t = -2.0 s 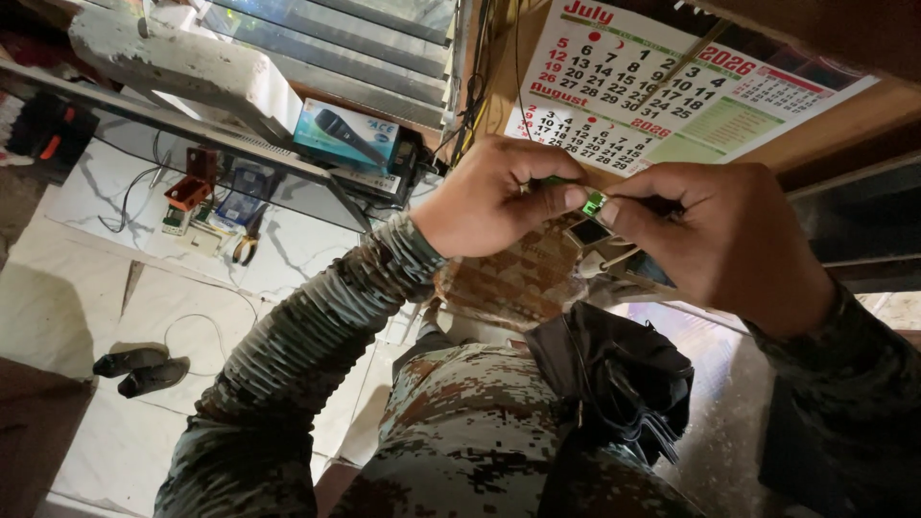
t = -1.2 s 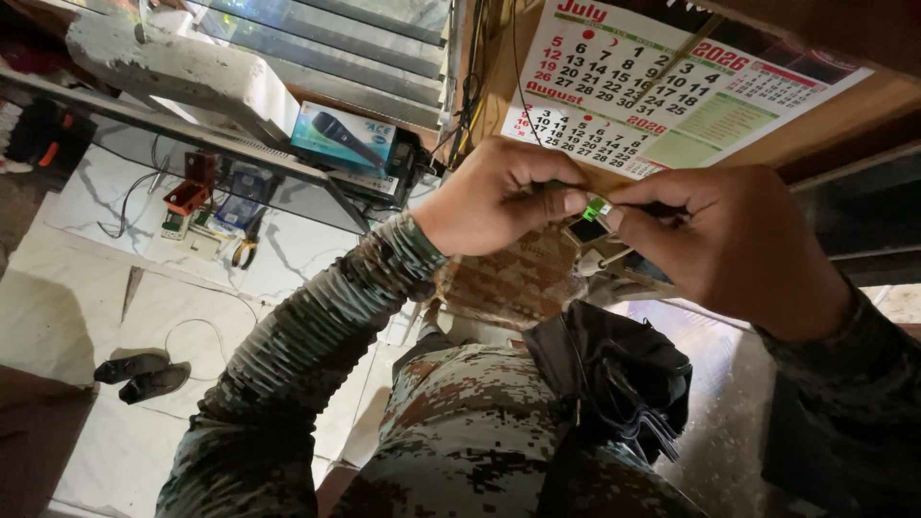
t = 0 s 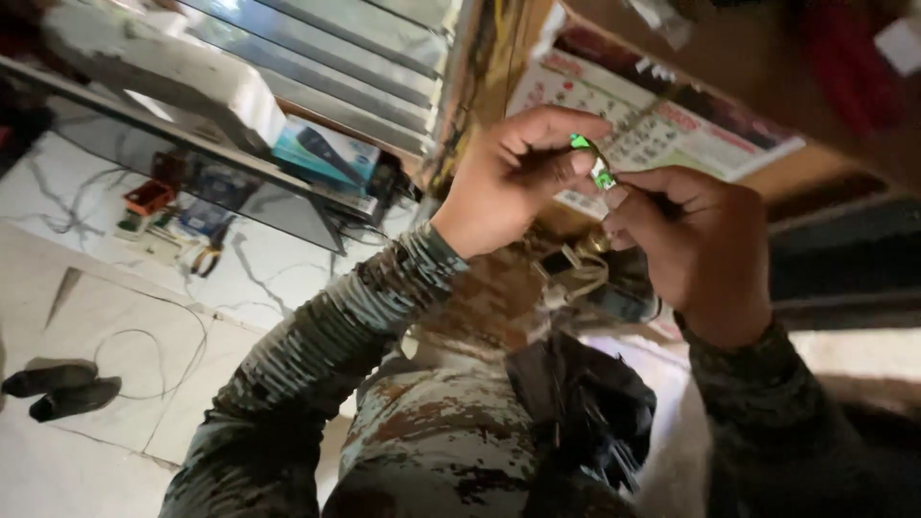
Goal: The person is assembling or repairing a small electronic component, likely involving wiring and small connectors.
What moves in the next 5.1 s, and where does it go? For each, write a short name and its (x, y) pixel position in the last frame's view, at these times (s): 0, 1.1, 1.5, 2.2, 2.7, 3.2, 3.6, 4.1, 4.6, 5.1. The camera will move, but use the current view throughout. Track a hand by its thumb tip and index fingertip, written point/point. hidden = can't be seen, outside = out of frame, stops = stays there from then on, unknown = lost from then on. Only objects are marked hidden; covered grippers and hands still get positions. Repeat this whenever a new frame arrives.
green and white fiber connector: (594, 164) (377, 77) (393, 75) (493, 98) (502, 80) (501, 80) (501, 81) (513, 80) stops
thin black fiber cable with white end: (622, 194) (442, 177) (446, 182) (575, 84) (585, 52) (584, 52) (585, 60) (592, 60) (597, 54) (606, 58)
left hand: (585, 160)/(605, 130) (383, 96)/(378, 20) (395, 74)/(403, 21) (474, 120)/(477, 83) (468, 98)/(477, 70) (472, 100)/(479, 74) (481, 93)/(481, 61) (497, 84)/(478, 54) (489, 67)/(491, 56) (496, 66)/(496, 56)
right hand: (618, 192)/(607, 181) (400, 120)/(397, 101) (408, 122)/(402, 104) (541, 111)/(534, 80) (541, 86)/(524, 62) (534, 89)/(528, 63) (533, 100)/(518, 75) (540, 89)/(531, 66) (544, 86)/(536, 58) (552, 89)/(542, 61)

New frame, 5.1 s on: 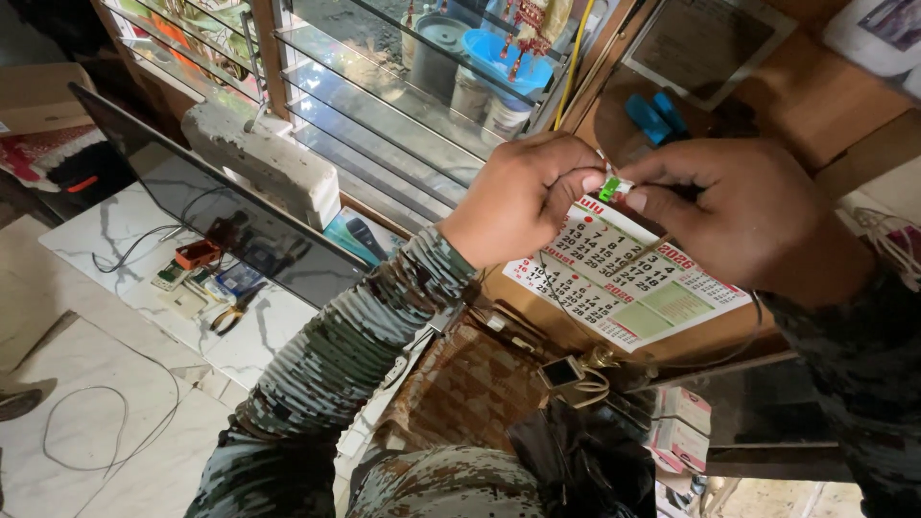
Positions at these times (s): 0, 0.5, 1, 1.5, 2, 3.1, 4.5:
green and white fiber connector: (607, 187) (606, 197) (600, 200) (597, 205) (600, 209) (600, 233) (602, 239)
thin black fiber cable with white end: (671, 189) (663, 195) (661, 211) (662, 219) (668, 222) (664, 246) (664, 251)
left hand: (598, 179)/(597, 173) (598, 187)/(592, 181) (590, 191)/(584, 188) (589, 195)/(587, 190) (589, 198)/(597, 190) (592, 223)/(584, 220) (594, 231)/(591, 225)
right hand: (631, 200)/(622, 182) (617, 205)/(619, 199) (622, 213)/(620, 202) (624, 224)/(625, 220) (628, 231)/(624, 221) (623, 251)/(623, 257) (624, 252)/(624, 250)

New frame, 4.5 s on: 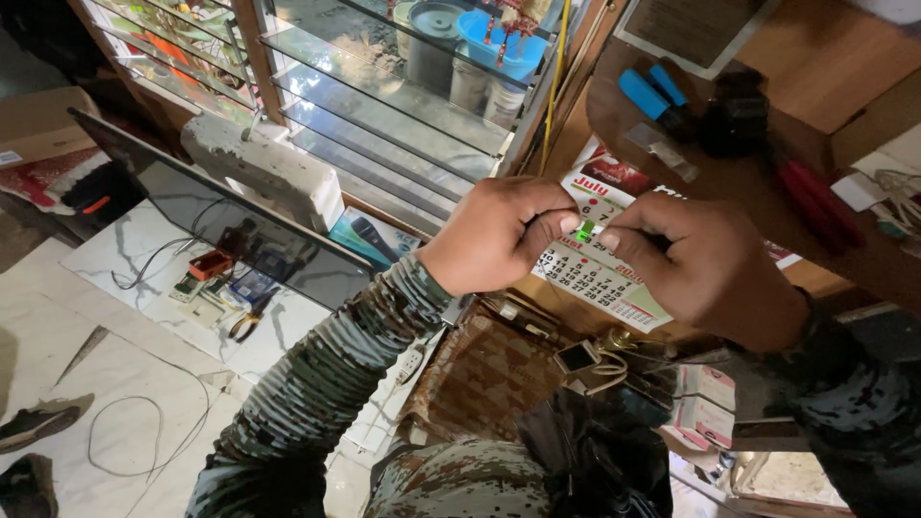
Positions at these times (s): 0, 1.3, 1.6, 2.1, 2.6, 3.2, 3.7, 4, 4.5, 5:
green and white fiber connector: (584, 230) (493, 208) (500, 226) (507, 246) (511, 249) (515, 251) (514, 251) (516, 251) (524, 251) (537, 249)
thin black fiber cable with white end: (648, 237) (657, 245) (618, 244) (580, 247) (562, 250) (555, 251) (547, 252) (545, 251) (546, 250) (554, 248)
left hand: (575, 222)/(572, 217) (481, 200)/(473, 204) (490, 219)/(481, 225) (498, 239)/(489, 247) (499, 241)/(487, 249) (500, 245)/(491, 250) (500, 245)/(492, 251) (502, 246)/(494, 251) (510, 246)/(503, 250) (523, 243)/(510, 251)
right hand: (606, 242)/(608, 239) (629, 254)/(623, 251) (621, 251)/(592, 256) (581, 264)/(580, 241) (579, 272)/(576, 253) (571, 276)/(564, 249) (562, 274)/(559, 252) (561, 274)/(558, 249) (561, 266)/(561, 253) (569, 269)/(567, 253)

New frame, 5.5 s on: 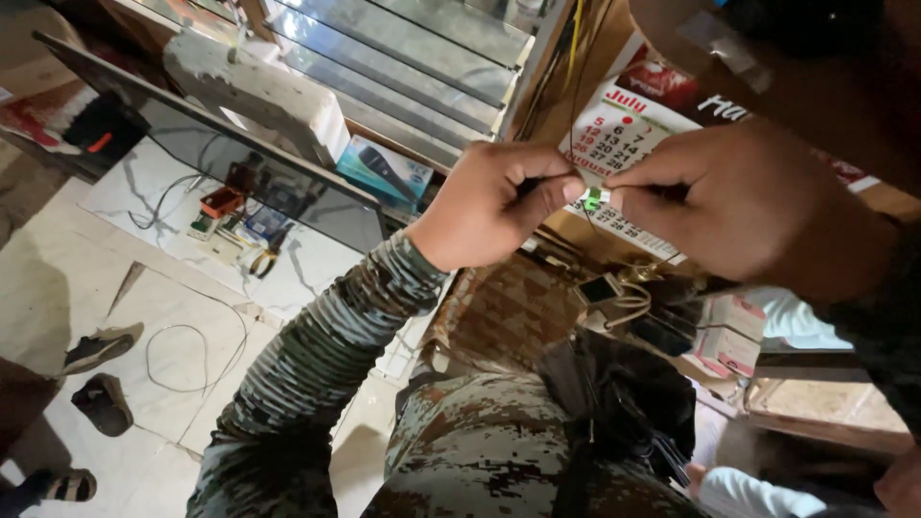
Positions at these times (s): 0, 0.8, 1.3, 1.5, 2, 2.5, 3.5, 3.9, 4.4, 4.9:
green and white fiber connector: (591, 196) (602, 198) (608, 190) (603, 193) (609, 191) (619, 191) (628, 194) (630, 197) (635, 200) (639, 195)
thin black fiber cable with white end: (648, 190) (661, 192) (674, 186) (668, 189) (678, 189) (686, 185) (694, 193) (700, 197) (703, 200) (706, 194)
left hand: (581, 189)/(568, 194) (588, 189)/(583, 192) (586, 195)/(592, 173) (587, 197)/(591, 172) (592, 195)/(597, 169) (599, 194)/(605, 171) (608, 198)/(609, 174) (610, 203)/(615, 177) (617, 205)/(621, 178) (617, 201)/(625, 176)
right hand: (615, 209)/(621, 194) (630, 208)/(634, 195) (644, 201)/(637, 188) (641, 206)/(639, 191) (637, 206)/(641, 190) (640, 204)/(646, 191) (666, 223)/(657, 202) (663, 227)/(655, 195) (664, 223)/(662, 205) (658, 210)/(664, 199)

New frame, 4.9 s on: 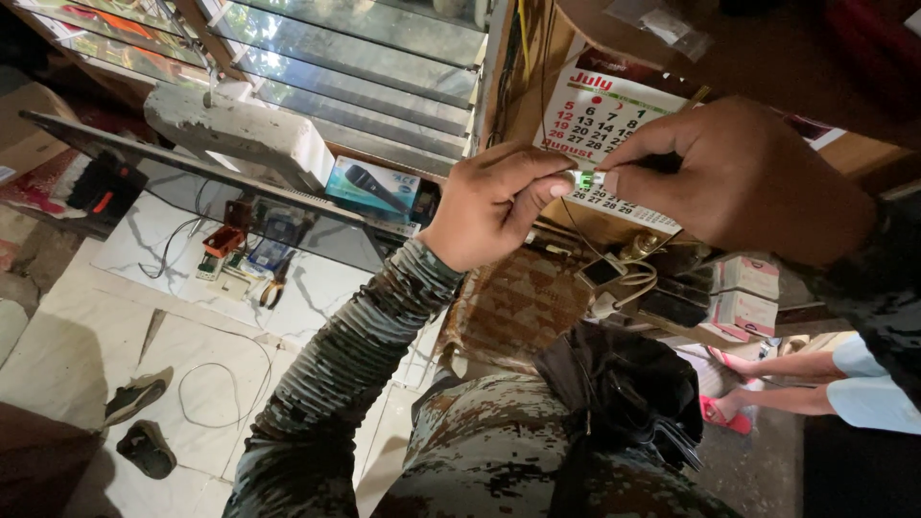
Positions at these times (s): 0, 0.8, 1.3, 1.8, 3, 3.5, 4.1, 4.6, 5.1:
green and white fiber connector: (586, 180) (670, 35) (755, 40) (738, 45) stops
thin black fiber cable with white end: (648, 167) (787, 199) (788, 232) (752, 246) (681, 343) (681, 337) (664, 294) (549, 263) (545, 278)
white fiber guide holder: hidden hidden hidden hidden hidden hidden (612, 249) (515, 237) (509, 229)
left hand: (564, 189)/(568, 164) (668, 40)/(667, 20) (765, 1)/outside (673, 60)/outside (654, 370)/(660, 367) (657, 370)/(654, 360) (574, 249)/(574, 242) (513, 260)/(500, 220) (507, 249)/(495, 225)
right hand: (604, 191)/(612, 179) (817, 174)/(799, 175) (835, 201)/(813, 196) (786, 218)/(768, 217) (709, 341)/(704, 332) (707, 337)/(699, 327) (695, 276)/(691, 266) (549, 218)/(548, 197) (550, 210)/(533, 209)

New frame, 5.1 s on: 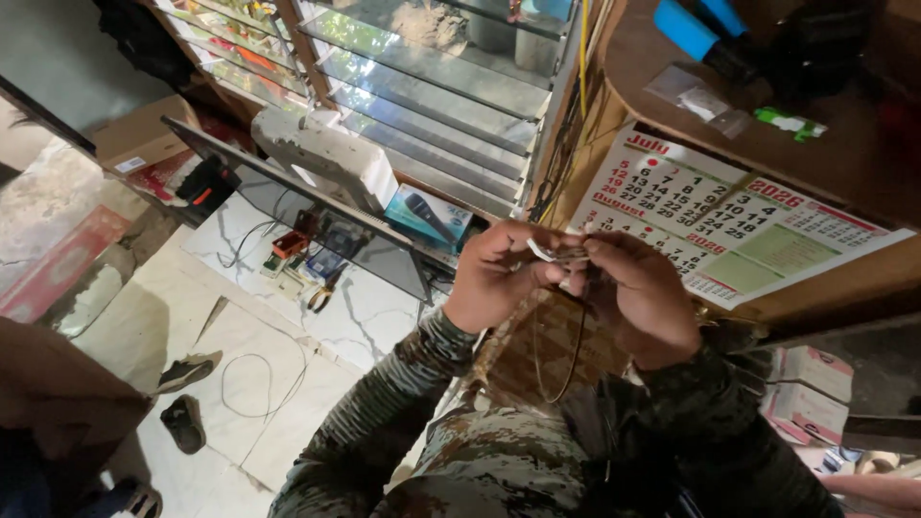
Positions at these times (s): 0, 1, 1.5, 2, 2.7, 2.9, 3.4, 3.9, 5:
thin black fiber cable with white end: (584, 305) (589, 282) (548, 268) (543, 272) (518, 268) (506, 282) (526, 297) (526, 256) (404, 430)
white fiber guide holder: (557, 252) (564, 246) (519, 226) (527, 238) (510, 228) (500, 243) (548, 259) (536, 216) (392, 372)
black fiber cleaver: (806, 50) (806, 50) (806, 50) (806, 50) (806, 50) (806, 50) (807, 49) (864, 52) (479, 342)
left hand: (552, 265)/(544, 243) (558, 272)/(554, 258) (532, 245)/(534, 241) (534, 256)/(536, 251) (514, 244)/(532, 234) (498, 249)/(517, 262) (542, 266)/(551, 277) (532, 228)/(539, 243) (390, 380)/(410, 393)
right hand: (597, 243)/(582, 241) (586, 241)/(587, 233) (555, 256)/(562, 236) (551, 271)/(554, 250) (558, 292)/(555, 260) (854, 289)/(837, 273) (798, 100)/outside (808, 124)/(786, 90) (476, 356)/(455, 321)

